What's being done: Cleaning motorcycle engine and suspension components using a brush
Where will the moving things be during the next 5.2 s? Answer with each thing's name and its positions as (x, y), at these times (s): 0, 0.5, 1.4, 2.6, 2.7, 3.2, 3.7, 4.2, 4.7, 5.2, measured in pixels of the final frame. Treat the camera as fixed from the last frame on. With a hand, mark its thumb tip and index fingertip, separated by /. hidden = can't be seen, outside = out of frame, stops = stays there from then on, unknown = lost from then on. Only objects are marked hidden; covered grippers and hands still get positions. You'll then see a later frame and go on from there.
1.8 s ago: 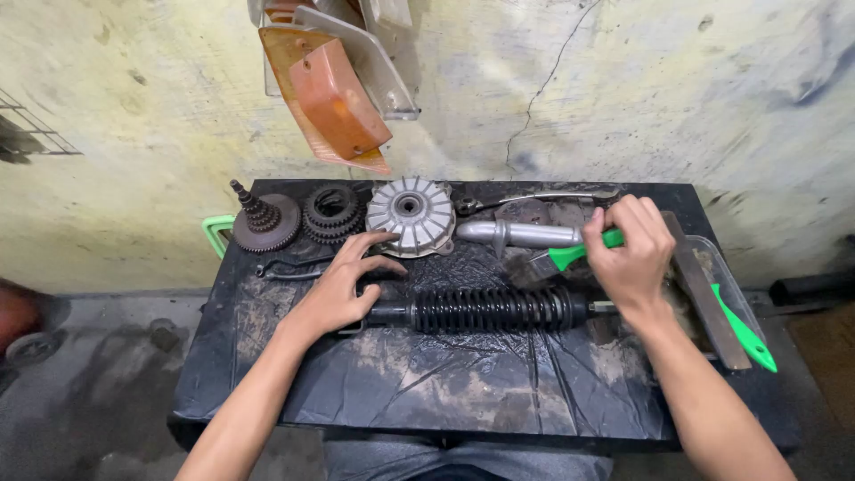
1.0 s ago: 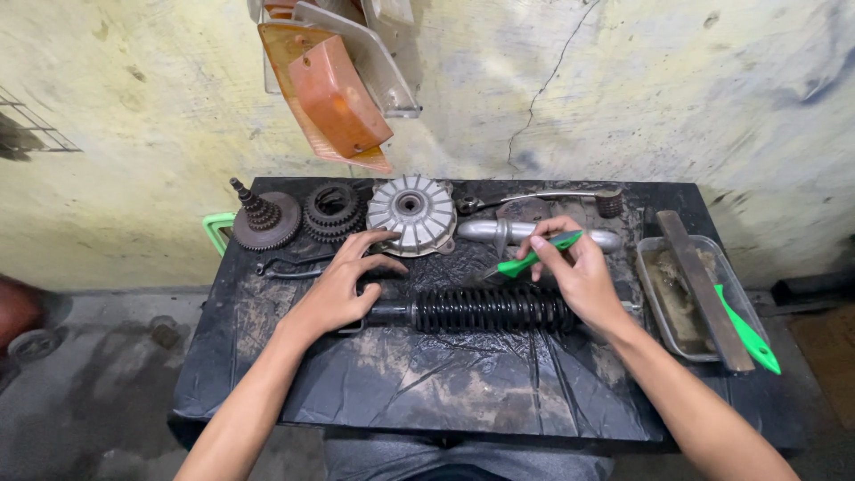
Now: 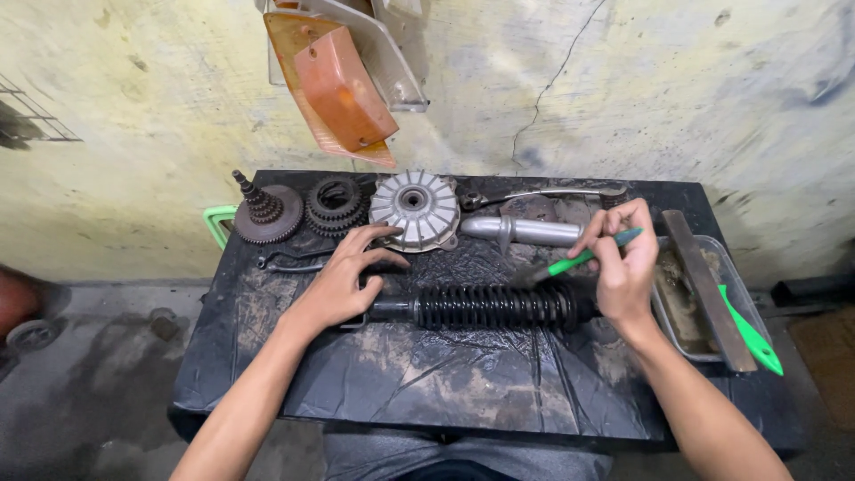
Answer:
green-handled paintbrush: (568, 263) (538, 264) (501, 267) (487, 304) (497, 301) (565, 298) (578, 286) (531, 279) (510, 302) (602, 305)
black coil-spring shock absorber: (481, 307) (482, 308) (482, 310) (479, 301) (479, 300) (480, 298) (479, 289) (480, 289) (477, 288) (473, 287)
left hand: (374, 282)/(405, 266) (373, 281)/(402, 265) (374, 281)/(403, 266) (372, 269)/(400, 258) (374, 263)/(399, 255) (378, 265)/(391, 256) (381, 268)/(392, 259) (388, 275)/(397, 264) (390, 275)/(392, 269) (384, 276)/(394, 271)
right hand: (591, 230)/(611, 232) (568, 238)/(584, 235) (539, 255)/(546, 253) (521, 298)/(522, 297) (528, 291)/(531, 288) (577, 270)/(589, 265) (603, 257)/(619, 254) (562, 259)/(575, 260) (539, 297)/(522, 291) (638, 317)/(640, 300)

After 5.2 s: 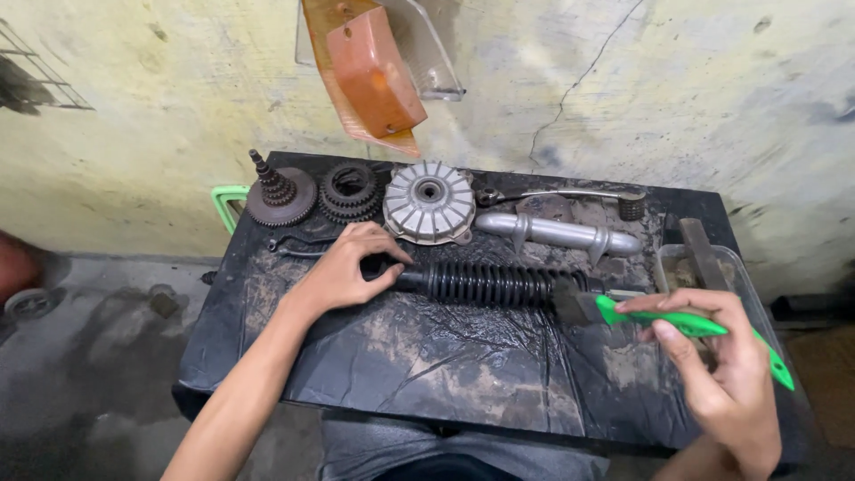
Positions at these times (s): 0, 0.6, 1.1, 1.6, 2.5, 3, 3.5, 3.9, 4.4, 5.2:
green-handled paintbrush: (625, 311) (493, 240) (499, 253) (505, 258) (508, 267) (565, 253) (601, 263) (598, 258) (538, 250) (568, 262)
black coil-spring shock absorber: (489, 285) (492, 311) stops
left hand: (400, 268)/(409, 264) (408, 291)/(403, 285) (408, 286)/(401, 287) (408, 279)/(396, 284) (401, 256)/(381, 276) (398, 248)/(378, 274) stops
right hand: (663, 325)/(665, 308) (517, 219)/(524, 210) (527, 223)/(529, 221) (528, 229)/(541, 224) (536, 244)/(551, 239) (584, 211)/(599, 208) (615, 208)/(630, 203) (614, 207)/(628, 205) (566, 225)/(584, 217) (585, 219)/(603, 220)

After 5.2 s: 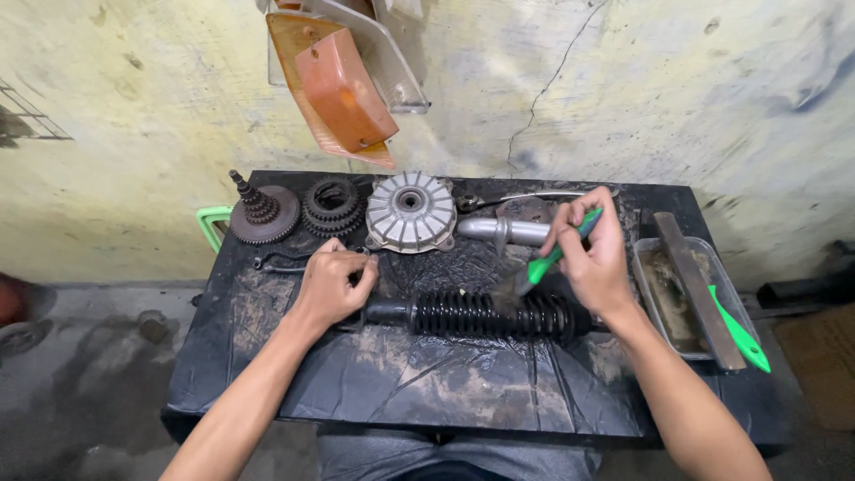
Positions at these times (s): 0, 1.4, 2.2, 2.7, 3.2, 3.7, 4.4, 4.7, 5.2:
green-handled paintbrush: (545, 263) (534, 255) (514, 259) (524, 267) (516, 257) (520, 265) (457, 306) (455, 279) (459, 294)
left hand: (376, 258)/(362, 288) (375, 260)/(361, 289) (381, 261)/(367, 288) (389, 266)/(375, 281) (387, 266)/(381, 277) (385, 265)/(379, 280) (390, 272)/(376, 284) stops
right hand: (558, 220)/(575, 220) (555, 223)/(568, 223) (537, 229)/(555, 225) (536, 235)/(551, 235) (542, 230)/(556, 229) (537, 238)/(557, 233) (474, 301)/(493, 295) (469, 284)/(487, 281) (479, 293)/(495, 298)

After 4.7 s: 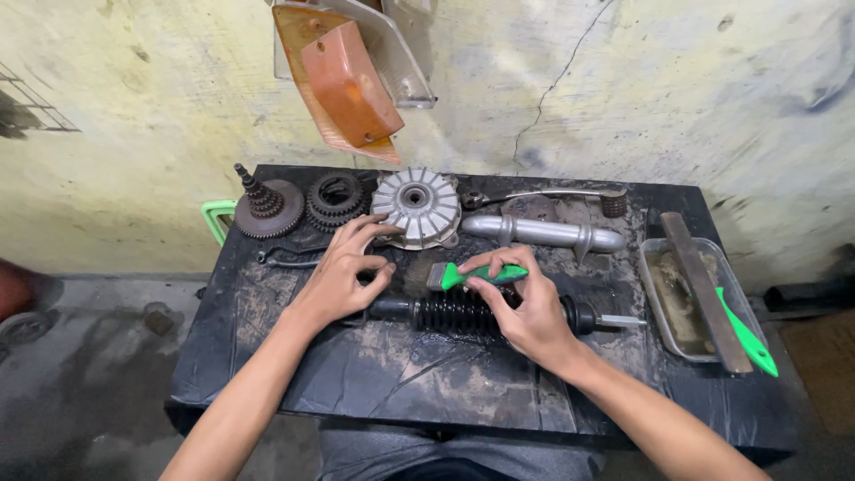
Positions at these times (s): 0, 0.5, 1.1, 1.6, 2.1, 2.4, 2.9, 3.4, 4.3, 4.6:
green-handled paintbrush: (458, 275) (462, 291) (461, 275) (458, 277) (458, 291) (461, 275) (448, 324) (443, 334) (484, 273) (510, 243)
left hand: (395, 269)/(380, 281) (394, 268)/(378, 281) (393, 268)/(377, 281) (391, 269)/(376, 282) (383, 248)/(375, 254) (385, 259)/(379, 268) (384, 260)/(380, 266) (383, 257)/(379, 267) (385, 257)/(374, 275) (384, 258)/(373, 274)
right hand: (472, 280)/(491, 278) (482, 290)/(498, 296) (475, 280)/(492, 280) (468, 287)/(482, 292) (468, 306)/(484, 321) (470, 293)/(486, 302) (466, 344)/(475, 347) (458, 347)/(449, 345) (500, 271)/(515, 247) (515, 214)/(529, 192)

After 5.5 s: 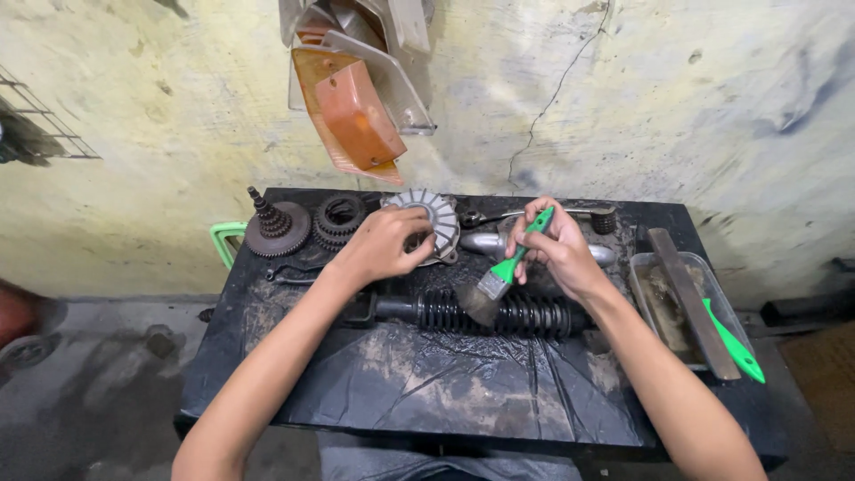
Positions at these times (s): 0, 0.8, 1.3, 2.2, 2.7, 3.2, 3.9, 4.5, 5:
green-handled paintbrush: (506, 267) (506, 249) (518, 261) (503, 257) (506, 258) (502, 259) (510, 262) (505, 263) (513, 261)
right hand: (516, 233)/(527, 216) (523, 220)/(538, 211) (534, 235)/(545, 228) (524, 234)/(535, 224) (528, 232)/(539, 226) (524, 236)/(534, 227) (532, 232)/(540, 222) (525, 234)/(535, 227) (533, 232)/(543, 223)

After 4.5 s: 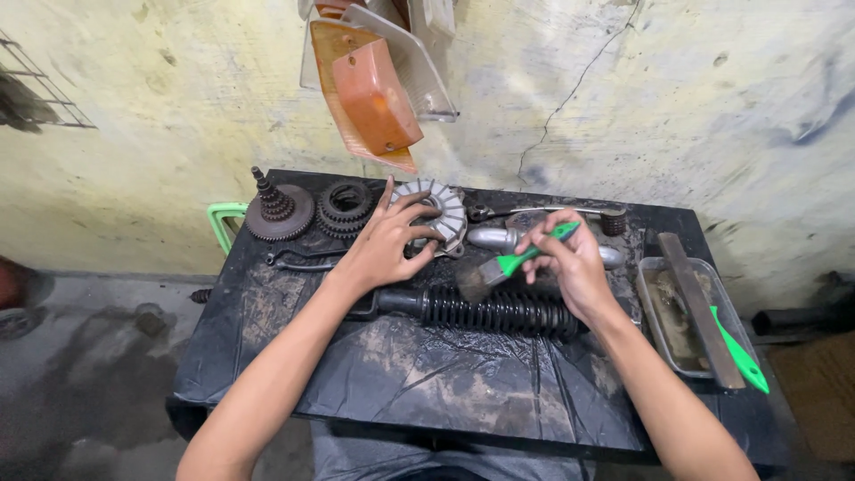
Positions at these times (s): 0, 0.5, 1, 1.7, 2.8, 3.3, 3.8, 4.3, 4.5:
green-handled paintbrush: (514, 261) (522, 259) (511, 261) (532, 256) (529, 275) (513, 269) (520, 272) (521, 268) (517, 258)
right hand: (536, 232)/(547, 226) (545, 230)/(555, 222) (533, 235)/(541, 226) (556, 224)/(565, 218) (548, 234)/(552, 226) (535, 233)/(540, 225) (544, 237)/(544, 223) (546, 243)/(544, 219) (548, 240)/(549, 217)

